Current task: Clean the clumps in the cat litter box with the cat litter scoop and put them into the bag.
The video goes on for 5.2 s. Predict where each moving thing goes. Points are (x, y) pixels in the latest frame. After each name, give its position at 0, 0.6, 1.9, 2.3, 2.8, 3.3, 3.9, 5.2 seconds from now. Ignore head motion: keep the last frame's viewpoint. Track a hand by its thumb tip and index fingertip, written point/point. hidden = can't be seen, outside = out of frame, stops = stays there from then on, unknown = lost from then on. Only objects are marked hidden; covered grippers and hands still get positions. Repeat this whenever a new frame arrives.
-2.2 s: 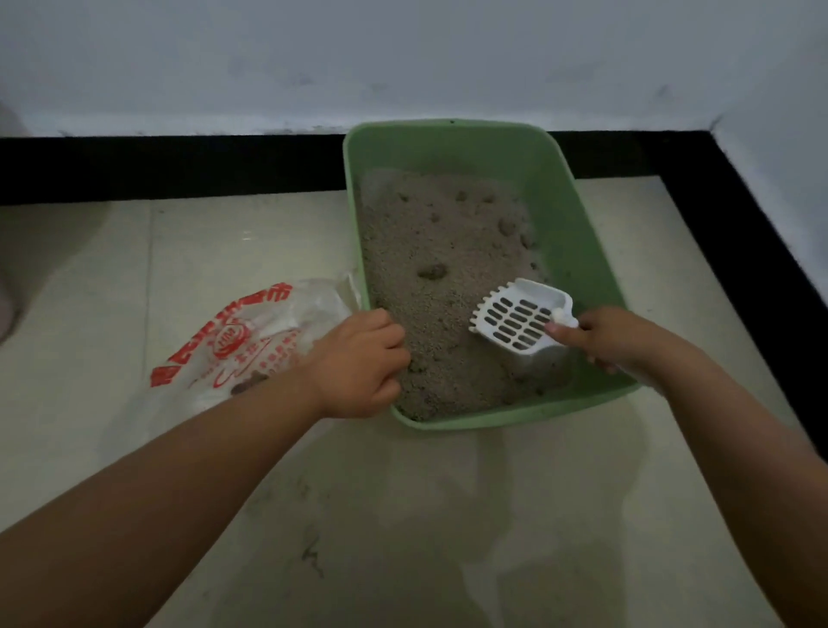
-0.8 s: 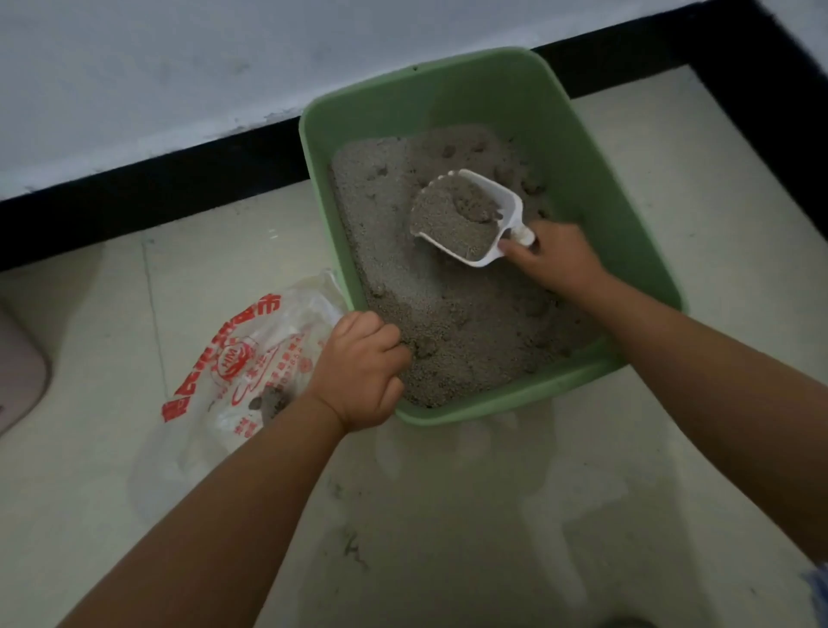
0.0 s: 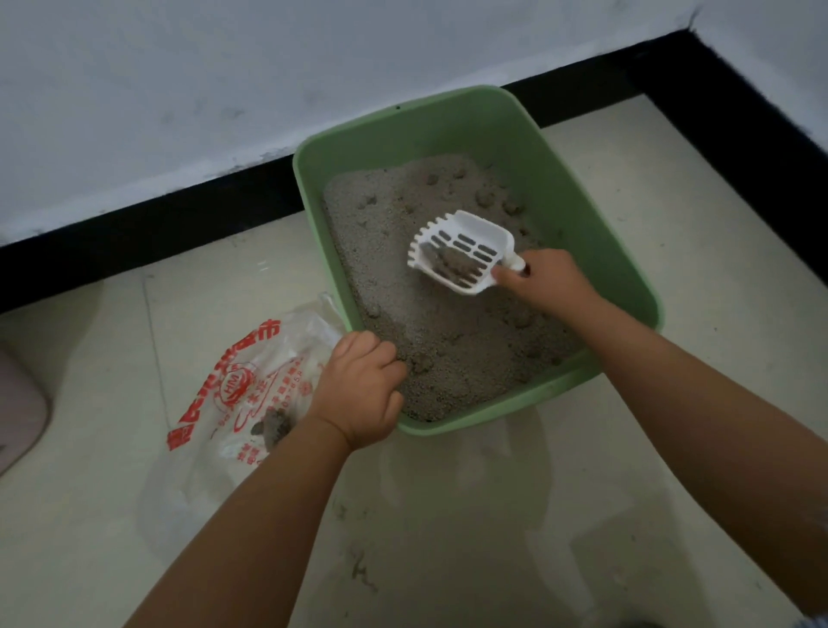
white slotted litter scoop: (466, 254) (462, 264) (318, 292) (502, 342) (456, 360) (441, 329) (454, 247) (310, 313)
clear plastic bag with red print: (246, 408) (246, 408) (285, 420) (256, 410) (256, 410) (256, 410) (256, 410) (272, 433)
oblong litter clump: (454, 263) (437, 262) (296, 402) stops
left hand: (395, 381)/(380, 385) (394, 382)/(380, 385) (223, 406)/(220, 388) (405, 411)/(391, 414) (413, 408)/(401, 414) (416, 410)/(409, 408) (416, 408)/(400, 412) (190, 430)/(190, 417)
right hand: (490, 271)/(519, 291) (491, 291)/(516, 309) (396, 307)/(398, 304) (538, 346)/(579, 345) (485, 364)/(511, 363) (466, 338)/(472, 332) (489, 271)/(496, 267) (386, 331)/(392, 341)

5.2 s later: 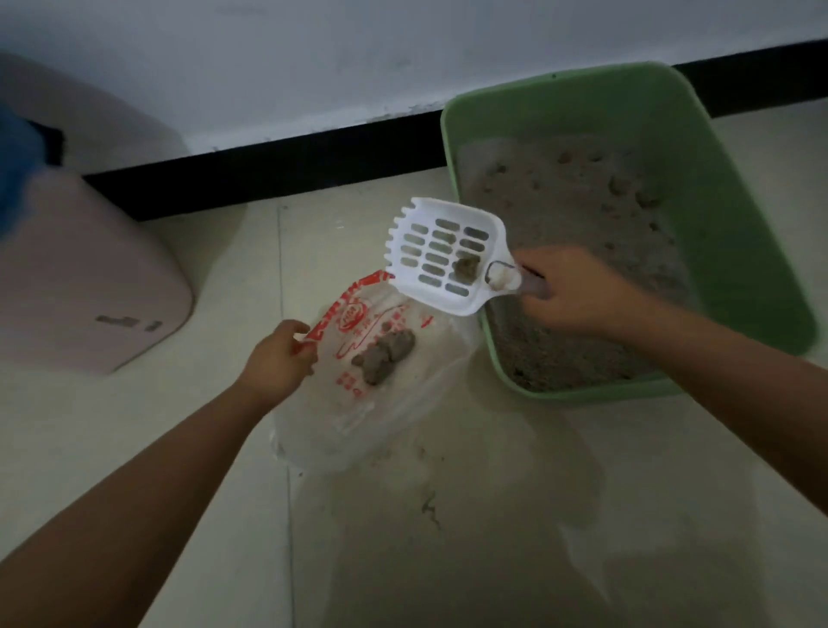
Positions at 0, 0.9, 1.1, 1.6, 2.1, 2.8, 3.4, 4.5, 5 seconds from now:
white slotted litter scoop: (449, 258) (415, 323) (408, 330) (400, 342) (405, 326) (407, 341) (407, 326) (701, 240) (713, 296)
clear plastic bag with red print: (371, 366) (373, 374) (369, 376) (364, 380) (371, 369) (372, 388) (375, 378) (370, 316) (370, 316)
small dark litter clump: (466, 268) (416, 373) stops
left hand: (310, 344)/(308, 334) (308, 328)/(308, 324) (298, 333)/(305, 327) (297, 328)/(306, 322) (296, 329)/(305, 323) (373, 332)/(381, 318) (347, 305)/(351, 290) (495, 310)/(473, 306) (501, 309)/(482, 311)
right hand: (516, 290)/(524, 299) (512, 342)/(493, 324) (504, 330)/(484, 324) (498, 330)/(477, 324) (505, 321)/(480, 312) (497, 323)/(471, 318) (506, 320)/(487, 314) (748, 275)/(764, 281) (755, 281)/(815, 287)

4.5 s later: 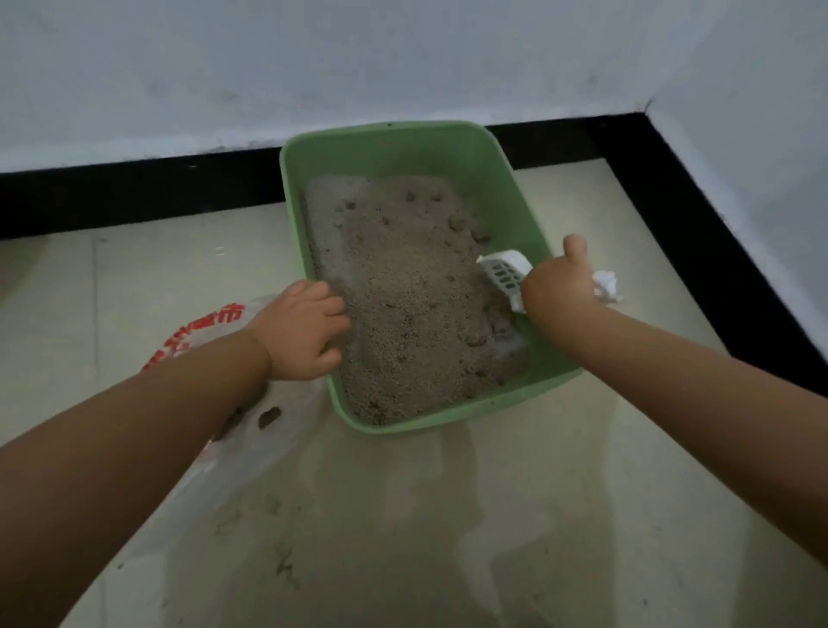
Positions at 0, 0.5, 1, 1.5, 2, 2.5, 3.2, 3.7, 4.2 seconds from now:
white slotted litter scoop: (508, 276) (522, 321) (413, 352) (452, 275) (444, 269) (439, 268) (342, 288) (236, 370) (353, 250)
clear plastic bag with red print: (246, 421) (246, 421) (246, 421) (246, 421) (246, 421) (246, 421) (223, 414) (202, 423) (205, 437)
large lumpy litter clump: (499, 320) (499, 320) (384, 358) (428, 267) (438, 264) (434, 267) (340, 299) (252, 383) (283, 409)
left hand: (336, 350)/(318, 346) (343, 348)/(327, 349) (344, 342)/(330, 346) (341, 341)/(328, 344) (340, 342)/(324, 346) (340, 342)/(324, 348) (214, 348)/(202, 309) (132, 371)/(140, 349) (192, 346)/(210, 334)
right hand: (543, 304)/(552, 308) (549, 308)/(584, 312) (430, 361)/(460, 369) (478, 312)/(487, 319) (476, 313)/(485, 322) (463, 311)/(478, 329) (385, 334)/(402, 351) (294, 379)/(298, 367) (418, 298)/(410, 285)

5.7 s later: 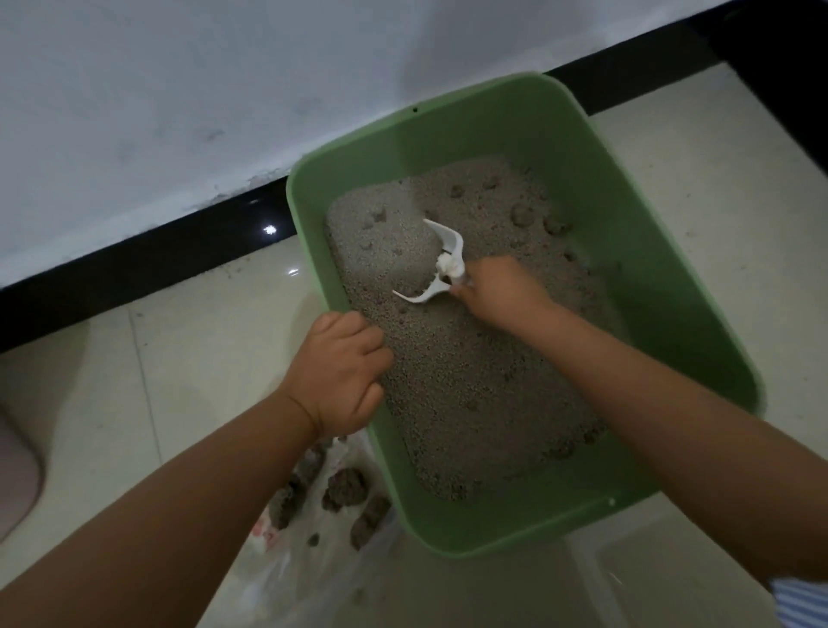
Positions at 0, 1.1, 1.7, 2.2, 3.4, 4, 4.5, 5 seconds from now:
white slotted litter scoop: (444, 263) (454, 256) (505, 273) (509, 312) (296, 468) (626, 317) (550, 254) (525, 207)
clear plastic bag with red print: (317, 518) (317, 518) (317, 518) (317, 518) (263, 550) (306, 533) stops
round litter clump: hidden (455, 234) (479, 272) (493, 292) (316, 496) stops
left hand: (380, 373)/(364, 374) (376, 375)/(359, 374) (391, 430)/(381, 436) (384, 469)/(389, 452) (175, 494)/(172, 449) (386, 365)/(358, 375) (381, 356)/(357, 373) (382, 348)/(362, 367)
right hand: (454, 279)/(468, 289) (502, 293)/(508, 305) (552, 321)/(556, 314) (554, 365)/(559, 353) (441, 527)/(424, 524) (670, 328)/(673, 356) (574, 278)/(596, 247) (550, 228)/(555, 241)

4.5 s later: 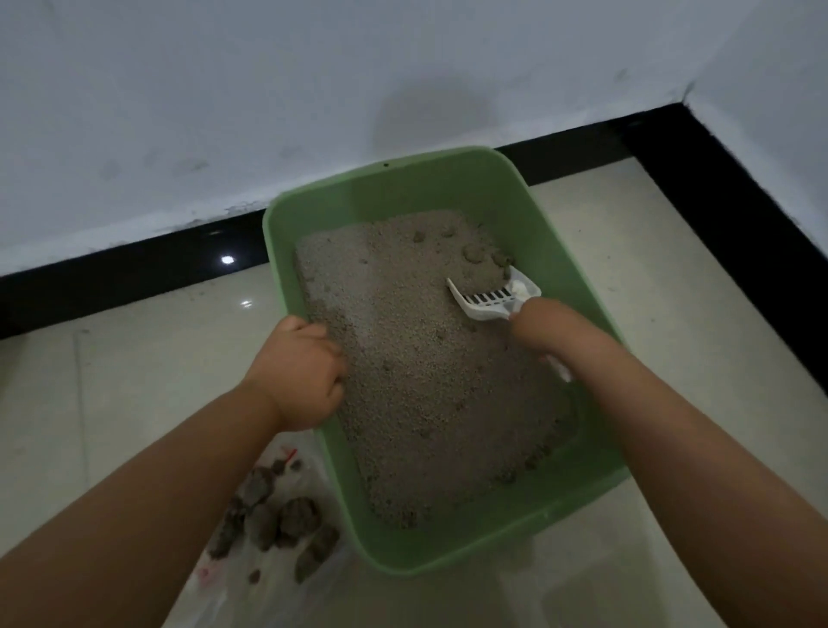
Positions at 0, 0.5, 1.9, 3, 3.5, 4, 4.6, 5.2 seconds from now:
white slotted litter scoop: (497, 298) (477, 256) (474, 359) (256, 527) (436, 349) (534, 386) (427, 372) (429, 312)
clear plastic bag with red print: (265, 531) (265, 531) (265, 531) (200, 609) outside (249, 605) stops
left hand: (341, 381)/(316, 397) (343, 373)/(322, 392) (363, 489)/(343, 492) (105, 502)/(123, 491) (223, 457)/(230, 440) (357, 461)/(337, 457) (368, 454)/(347, 451) (362, 457)/(341, 455)
right hand: (516, 320)/(535, 295) (497, 275)/(502, 287) (522, 407)/(526, 393) (367, 549)/(336, 527) (516, 402)/(506, 382) (556, 381)/(606, 406) (424, 379)/(445, 391) (460, 342)/(474, 359)

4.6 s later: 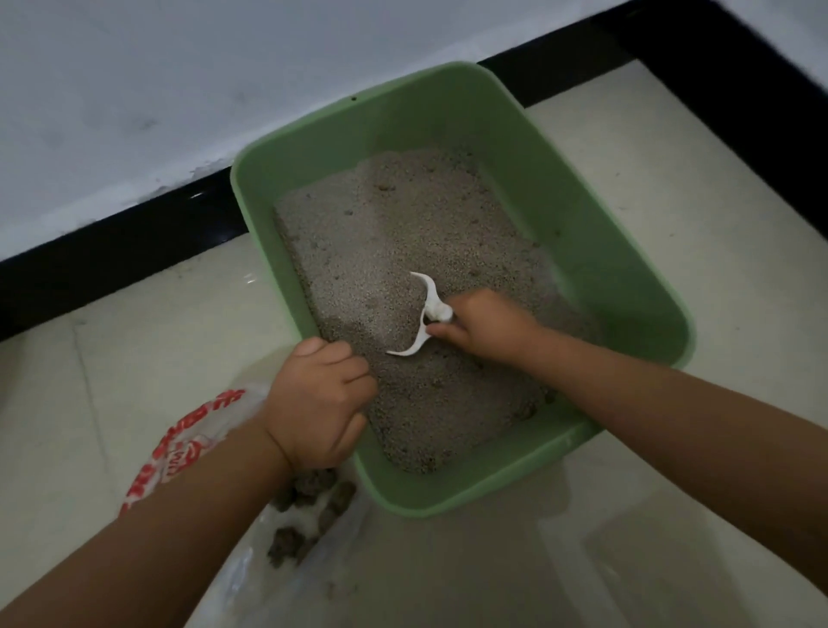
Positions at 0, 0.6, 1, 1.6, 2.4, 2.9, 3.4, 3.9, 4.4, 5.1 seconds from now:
white slotted litter scoop: (426, 316) (417, 249) (444, 260) (425, 318) (358, 277) (432, 240) (462, 274) (276, 419) (239, 492) (245, 493)
clear plastic bag with red print: (265, 511) (265, 511) (265, 511) (265, 511) (265, 511) (265, 511) (265, 511) (209, 576) (175, 612) (196, 582)
left hand: (367, 401)/(348, 402) (361, 404)/(342, 407) (360, 405)/(341, 411) (362, 407)/(346, 414) (361, 394)/(348, 404) (363, 400)/(347, 414) (356, 406)/(350, 391) (180, 451)/(164, 430) (137, 457)/(150, 426) (132, 452)/(153, 424)
right hand: (423, 324)/(447, 333) (454, 276)/(472, 294) (491, 287)/(530, 317) (459, 324)/(500, 345) (380, 285)/(407, 312) (468, 273)/(499, 301) (505, 302)/(544, 332) (376, 436)/(350, 408) (370, 471)/(362, 458) (354, 448)/(333, 428)

